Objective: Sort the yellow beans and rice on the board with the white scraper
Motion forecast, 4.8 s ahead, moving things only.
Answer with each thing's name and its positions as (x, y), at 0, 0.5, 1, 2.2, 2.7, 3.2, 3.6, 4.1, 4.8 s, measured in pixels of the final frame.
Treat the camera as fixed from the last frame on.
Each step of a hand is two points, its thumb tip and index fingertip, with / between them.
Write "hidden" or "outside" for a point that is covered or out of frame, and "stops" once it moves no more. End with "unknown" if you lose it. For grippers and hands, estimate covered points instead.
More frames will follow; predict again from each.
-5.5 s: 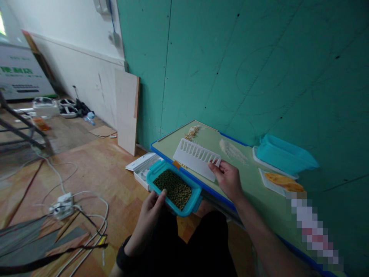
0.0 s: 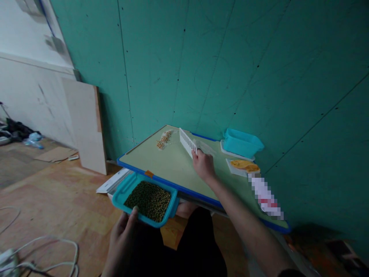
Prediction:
white slotted scraper: (187, 143) (172, 158) (184, 149) (186, 134) (203, 141) (198, 150) (177, 135) (165, 131) (165, 133)
right hand: (193, 153)/(194, 155) (186, 174)/(182, 168) (190, 159)/(190, 162) (187, 146)/(186, 144) (207, 144)/(206, 144) (205, 153)/(206, 154) (184, 136)/(186, 139) (173, 132)/(174, 134) (172, 134)/(173, 135)

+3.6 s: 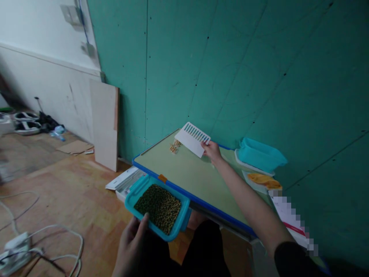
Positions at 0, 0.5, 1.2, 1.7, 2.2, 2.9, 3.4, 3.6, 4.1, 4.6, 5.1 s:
white slotted scraper: (192, 139) (179, 135) (179, 136) (179, 138) (178, 140) (178, 147) (179, 151) (179, 153) (180, 157) (180, 151) (172, 154)
pile of yellow beans: (175, 146) (175, 146) (175, 148) (174, 149) (174, 149) (172, 152) (173, 156) (173, 158) (173, 161) stops
right hand: (199, 141)/(200, 145) (187, 136)/(188, 138) (186, 138)/(187, 139) (185, 139)/(186, 141) (186, 142)/(187, 143) (188, 147)/(188, 149) (189, 152)/(190, 155) (190, 154)/(190, 158) (192, 159)/(191, 162) (191, 155)/(191, 158) (182, 155)/(182, 156)

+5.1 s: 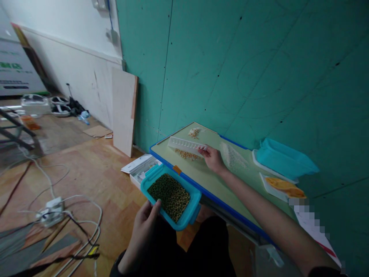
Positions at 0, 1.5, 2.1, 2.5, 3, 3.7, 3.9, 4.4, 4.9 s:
white slotted scraper: (187, 146) (187, 153) (186, 157) (194, 162) (213, 177) (200, 162) (197, 156) (185, 146) (185, 149)
pile of yellow beans: (187, 155) (187, 158) (188, 156) (189, 156) (189, 156) (189, 156) (189, 156) (179, 155) (178, 157)
right hand: (198, 149)/(197, 150) (199, 158)/(197, 159) (199, 163)/(197, 162) (209, 168)/(206, 167) (227, 185)/(222, 183) (212, 171)/(209, 170) (209, 165)/(206, 165) (193, 152)/(193, 158) (194, 155)/(193, 159)

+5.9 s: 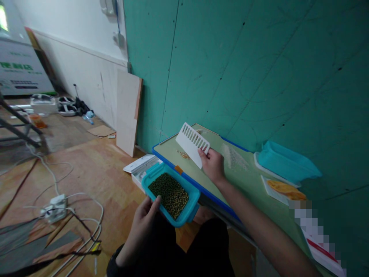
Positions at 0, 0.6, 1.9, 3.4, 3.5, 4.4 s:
white slotted scraper: (192, 143) (187, 144) (185, 146) (188, 144) (188, 145) (185, 146)
blue plastic container of beans: (170, 194) (171, 194) (164, 188) (171, 190) (171, 190) hidden
left hand: (160, 197)/(164, 195) (162, 198)/(165, 199) (155, 190)/(155, 194) (165, 196)/(164, 200) (165, 196)/(166, 196) unknown
right hand: (199, 150)/(198, 153) (193, 148)/(193, 155) (191, 150)/(191, 157) (198, 148)/(198, 152) (197, 148)/(197, 153) (195, 150)/(195, 154)

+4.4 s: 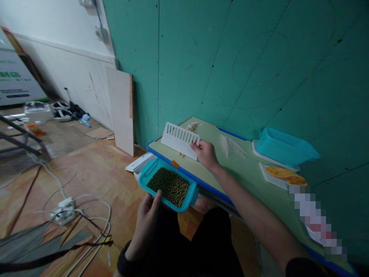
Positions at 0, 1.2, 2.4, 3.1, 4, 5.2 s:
white slotted scraper: (180, 141) (181, 134) (179, 137) (176, 139) (174, 144) (188, 136)
right hand: (190, 144)/(191, 148) (190, 136)/(190, 139) (187, 139)/(188, 144) (184, 141)/(184, 145) (183, 147)/(184, 150) (198, 139)/(199, 142)

